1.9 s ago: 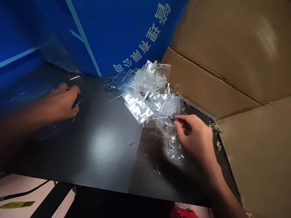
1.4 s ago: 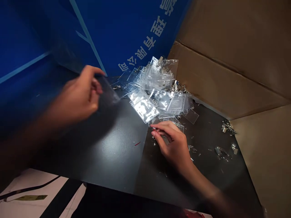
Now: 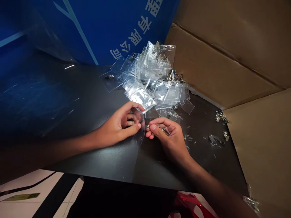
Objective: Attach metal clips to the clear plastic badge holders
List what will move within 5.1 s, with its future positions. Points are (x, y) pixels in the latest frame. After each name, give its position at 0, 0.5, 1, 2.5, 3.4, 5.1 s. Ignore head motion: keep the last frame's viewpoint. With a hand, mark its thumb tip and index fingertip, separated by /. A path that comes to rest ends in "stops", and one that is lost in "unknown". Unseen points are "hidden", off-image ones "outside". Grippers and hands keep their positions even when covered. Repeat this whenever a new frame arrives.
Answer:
clear plastic badge holder: (138, 126) (138, 126) (132, 127) (133, 126) (158, 87) (172, 94)
metal badge clip: (156, 128) (149, 132) (150, 132) (151, 132) (168, 72) (165, 85)
left hand: (144, 126)/(145, 113) (143, 129)/(143, 114) (134, 133)/(142, 112) (141, 129)/(138, 116) (129, 106)/(128, 104) unknown
right hand: (147, 125)/(149, 126) (138, 133)/(146, 132) (141, 136)/(141, 132) (142, 137)/(143, 134) (165, 71)/(164, 70) unknown

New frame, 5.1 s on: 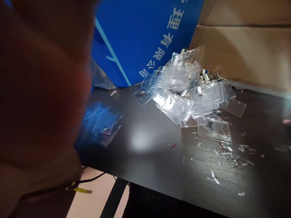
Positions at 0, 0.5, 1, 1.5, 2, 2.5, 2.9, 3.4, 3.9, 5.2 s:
clear plastic badge holder: hidden hidden hidden (165, 116) (184, 131) (182, 128) (175, 128) (179, 132) (172, 132) (173, 131)
metal badge clip: hidden outside outside outside outside outside (285, 112) (267, 111) (253, 112) (201, 144)
metal badge clip: hidden hidden hidden hidden hidden hidden hidden (273, 119) (251, 122) (279, 119)

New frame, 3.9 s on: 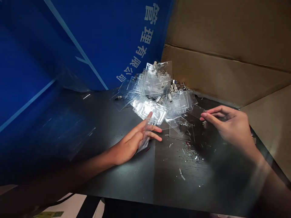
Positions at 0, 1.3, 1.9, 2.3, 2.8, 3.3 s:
clear plastic badge holder: (145, 137) (146, 136) (148, 136) (148, 135) (149, 140) (153, 139)
metal badge clip: (205, 116) (164, 146) (162, 143) (163, 144) (166, 148) (166, 128)
metal badge clip: (205, 124) (220, 121) stops
left hand: (149, 131)/(158, 117) (152, 138)/(152, 124) (157, 144)/(152, 121) (157, 144)/(149, 123) (161, 151)/(152, 130) (152, 131)/(146, 125)
right hand: (200, 115)/(205, 116) (155, 152)/(153, 143) (156, 151)/(160, 143) (158, 151)/(159, 145) (159, 153)/(160, 154) (162, 130)/(166, 124)

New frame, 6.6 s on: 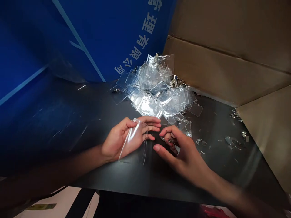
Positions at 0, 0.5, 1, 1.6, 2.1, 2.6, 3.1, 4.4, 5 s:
clear plastic badge holder: (134, 140) (151, 139) (147, 137) (147, 138) (150, 141) (148, 137) (146, 135) (147, 141) (153, 134)
metal badge clip: (171, 142) (170, 144) (161, 135) (160, 143) (161, 144) (163, 148) (162, 146) (165, 147) (168, 126)
left hand: (140, 123)/(160, 123) (152, 133)/(152, 116) (152, 139)/(152, 127) (154, 141)/(158, 127) (155, 146)/(159, 132) (154, 140)/(157, 123) (156, 143)/(155, 128) (159, 147)/(154, 134) (150, 123)/(147, 126)
right hand: (153, 148)/(159, 140) (154, 142)/(156, 149) (161, 139)/(155, 140) (159, 142)/(160, 150) (155, 145)/(155, 147) (155, 153)/(155, 153) (155, 154)/(152, 150) (158, 150)/(160, 154) (165, 127)/(163, 120)

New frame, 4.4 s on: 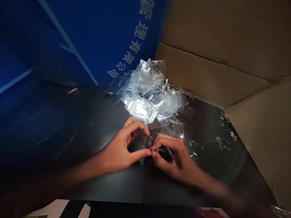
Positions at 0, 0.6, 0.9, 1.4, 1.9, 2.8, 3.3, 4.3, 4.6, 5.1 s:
clear plastic badge holder: (141, 145) (146, 139) (155, 101) (160, 97) stops
metal badge clip: (158, 151) (160, 130) (164, 87) hidden hidden hidden hidden hidden hidden hidden
clear plastic badge holder: hidden hidden hidden hidden (73, 125) (113, 108) (146, 134) (136, 127) (140, 134) (141, 138)
metal badge clip: hidden hidden hidden (218, 142) (208, 136) (179, 120) (160, 137) (164, 136) (158, 138) (155, 141)
left hand: (152, 152)/(147, 139) (143, 127)/(140, 130) (134, 121)/(135, 120) (98, 119)/(94, 105) (91, 121)/(94, 104) (113, 114)/(117, 103) (137, 131)/(149, 126) (137, 135)/(139, 118) (144, 138)/(146, 124) (146, 138)/(144, 126)
right hand: (151, 155)/(154, 159) (158, 131)/(156, 123) (158, 80)/(163, 81) (209, 115)/(215, 114) unknown

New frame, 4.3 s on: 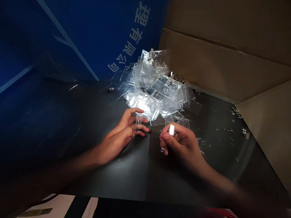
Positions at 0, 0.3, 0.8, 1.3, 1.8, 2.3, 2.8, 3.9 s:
clear plastic badge holder: (139, 124) (142, 131) (144, 135) (144, 137) (145, 139) (145, 137) (141, 136) (145, 140)
metal badge clip: (169, 134) (162, 137) (159, 139) (158, 141) (156, 141) (158, 143) (157, 140) (161, 145)
left hand: (139, 132)/(141, 114) (147, 135)/(149, 121) (149, 135)/(147, 123) (149, 137)/(147, 126) (150, 139)/(147, 125) (151, 139)/(144, 124) (150, 139)/(140, 124) (152, 144)/(142, 129)
right hand: (157, 134)/(163, 140) (154, 144)/(161, 138) (152, 146)/(159, 141) (153, 146)/(154, 146) (154, 145)/(153, 139) (151, 155)/(156, 141) (151, 149)/(152, 137) (151, 151)/(158, 143)

